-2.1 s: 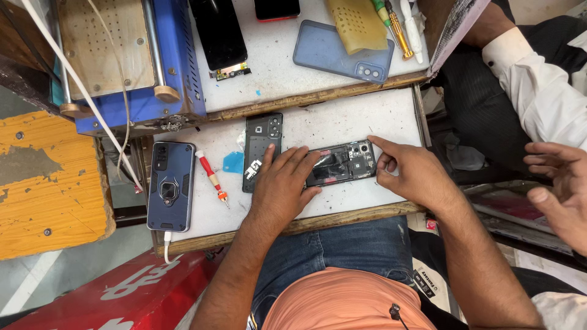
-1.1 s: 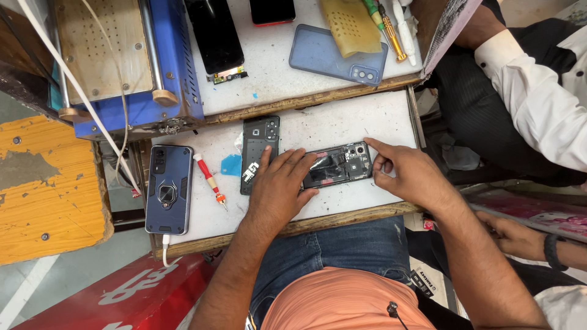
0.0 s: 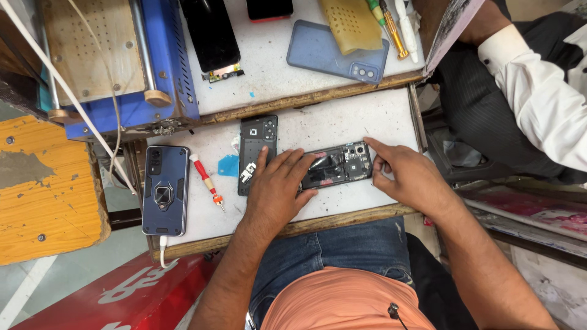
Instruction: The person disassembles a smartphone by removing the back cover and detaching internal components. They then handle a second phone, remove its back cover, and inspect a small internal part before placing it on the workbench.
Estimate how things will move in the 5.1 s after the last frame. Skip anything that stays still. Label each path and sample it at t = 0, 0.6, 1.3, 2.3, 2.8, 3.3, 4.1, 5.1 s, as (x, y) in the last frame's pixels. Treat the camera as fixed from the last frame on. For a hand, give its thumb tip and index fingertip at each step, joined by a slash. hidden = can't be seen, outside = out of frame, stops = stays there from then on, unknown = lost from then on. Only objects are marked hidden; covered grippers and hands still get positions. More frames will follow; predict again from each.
opened smartphone body with exposed internals: (330, 166) (329, 167) (330, 166) (333, 165) (226, 50) (96, 23) (83, 23) (83, 23)
black phone back cover: (257, 153) (257, 153) (257, 153) (257, 153) (257, 153) (257, 153) (276, 153) (299, 148)
left hand: (315, 194)/(311, 155) (314, 195)/(308, 155) (313, 196)/(309, 156) (320, 193)/(307, 161) (240, 101)/(209, 75) (134, 38)/(88, 30) (287, 181)/(257, 147) (274, 142)/(275, 133)
right hand: (377, 176)/(367, 138) (374, 169)/(364, 142) (368, 151)/(364, 138) (373, 164)/(368, 127) (338, 169)/(324, 151) (344, 185)/(321, 177) (345, 177)/(329, 169) (331, 133)/(320, 125)

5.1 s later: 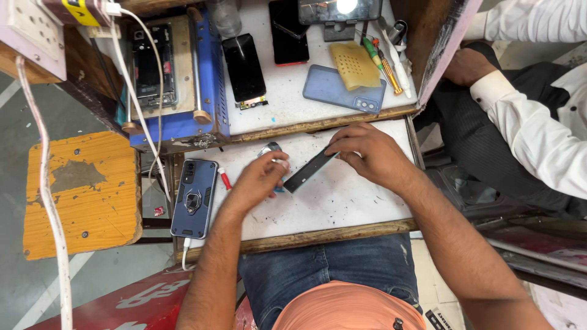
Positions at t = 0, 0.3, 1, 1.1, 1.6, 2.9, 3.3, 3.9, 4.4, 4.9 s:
black phone back cover: (310, 169) (320, 160) (279, 139) (277, 137) (256, 138) (282, 159) (274, 153) (257, 145) (297, 163) (285, 163)
left hand: (289, 166)/(290, 159) (301, 170)/(305, 166) (289, 148)/(294, 144) (288, 145)/(292, 144) (266, 143)/(271, 139) (295, 160)/(292, 156) (290, 161)/(289, 158) (270, 157)/(275, 156) (302, 170)/(298, 160) (297, 169)/(292, 160)
right hand: (339, 159)/(330, 151) (341, 150)/(342, 119) (296, 158)/(294, 148) (291, 158)/(290, 151) (295, 154)/(293, 149) (300, 151)/(296, 155) (301, 147)/(299, 148) (314, 154)/(319, 152) (306, 156)/(303, 159) (316, 152)/(315, 154)

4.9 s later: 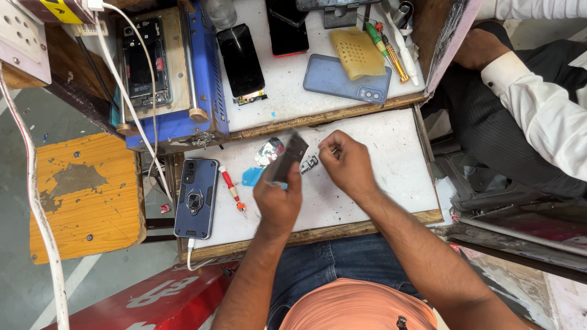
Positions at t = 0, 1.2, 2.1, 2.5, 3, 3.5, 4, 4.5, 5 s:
black phone back cover: (287, 159) (305, 143) (320, 169) (319, 169) (322, 166) (320, 171) (318, 177) (329, 163) (335, 152)
left hand: (300, 163)/(294, 154) (295, 157)/(294, 151) (293, 148)/(287, 150) (300, 147)/(306, 149) (303, 154)/(310, 139) (292, 138)/(296, 134) (294, 138)/(299, 139) (298, 159)/(304, 158) (307, 179)/(312, 178)
right hand: (319, 146)/(318, 147) (317, 162)/(312, 156) (320, 173)/(324, 170) (320, 174)/(323, 170) (322, 168)/(320, 164) (318, 173)/(317, 171) (317, 181)/(316, 179) (329, 165)/(325, 162) (335, 153)/(330, 154)

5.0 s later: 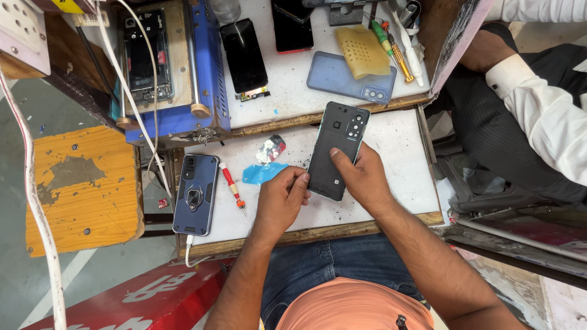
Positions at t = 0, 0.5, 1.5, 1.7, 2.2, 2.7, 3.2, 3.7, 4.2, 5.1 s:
black phone back cover: (337, 151) (345, 142) (351, 142) (351, 142) (345, 148) (338, 156) (323, 150) (275, 141) (316, 180) (273, 147)
left hand: (307, 178)/(312, 177) (305, 173)/(310, 172) (303, 167)/(301, 168) (298, 164)/(295, 168) (307, 164)/(308, 163) (296, 167)/(295, 172) (318, 171)/(321, 163) (296, 153)/(289, 145) (325, 175)/(313, 179) (291, 167)/(286, 157)
right hand: (336, 152)/(331, 153) (342, 144)/(338, 143) (343, 150)/(343, 153) (343, 148)/(344, 151) (335, 155)/(336, 159) (330, 160)/(333, 162) (329, 153)/(324, 139) (326, 168)/(321, 162) (323, 164)/(323, 166) (327, 159)/(322, 153)

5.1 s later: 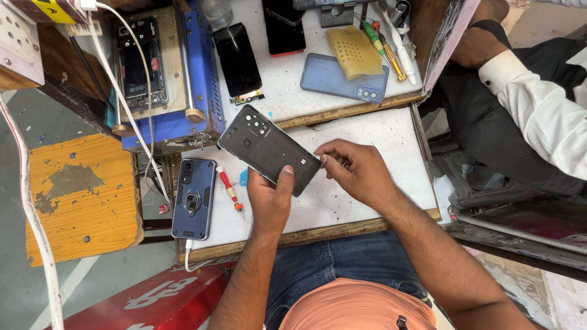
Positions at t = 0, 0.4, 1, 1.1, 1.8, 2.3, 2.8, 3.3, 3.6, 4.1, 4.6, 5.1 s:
black phone back cover: (270, 149) (275, 152) (280, 157) (280, 156) (279, 159) (279, 157) (278, 156) (288, 154) (287, 155) (288, 154) (264, 155) (270, 156)
left hand: (288, 169)/(283, 159) (276, 167)/(290, 142) (267, 180)/(304, 149) (267, 181)/(303, 149) (269, 186)/(304, 152) (268, 185)/(304, 151) (269, 184)/(302, 148) (290, 187)/(291, 141) (289, 186)/(289, 142) (297, 188)/(291, 143) (244, 172)/(286, 145) (260, 182)/(285, 142)
right hand: (323, 160)/(319, 154) (315, 171)/(313, 169) (317, 171)/(313, 168) (318, 171)/(313, 168) (321, 173)/(317, 171) (321, 172)/(316, 170) (319, 168)/(313, 167) (317, 166)/(316, 158) (316, 168)/(314, 160) (314, 166)/(314, 162) (319, 165)/(315, 160) (313, 172)/(313, 167)

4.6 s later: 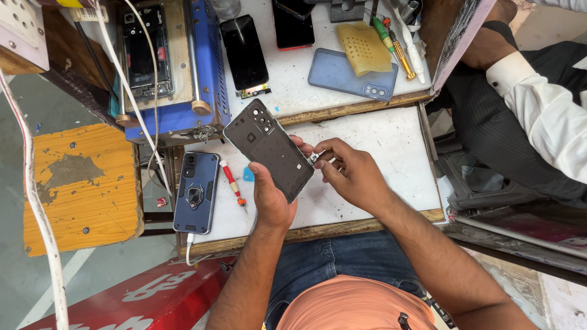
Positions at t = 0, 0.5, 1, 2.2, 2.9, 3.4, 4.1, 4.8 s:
black phone back cover: (269, 150) (274, 152) (274, 156) (334, 180) (349, 170) (344, 170) stops
white toothbrush: (409, 46) (409, 46) (409, 46) (409, 46) (409, 46) (409, 46) (356, 69) (354, 51)
scrap of translucent tape: hidden hidden hidden hidden hidden hidden (338, 105) (345, 43)
left hand: (248, 167)/(290, 141) (264, 177)/(289, 138) (249, 173)/(297, 146) (323, 170)/(343, 173) (278, 146)/(275, 143) (393, 46)/(393, 41) (325, 103)/(333, 72) (341, 55)/(342, 39)
right hand: (323, 162)/(319, 157) (317, 169)/(317, 163) (318, 161)/(320, 163) (358, 136)/(325, 123) (367, 127)/(333, 116) (363, 119)/(315, 126) (375, 117)/(332, 102) (371, 120)/(330, 108)

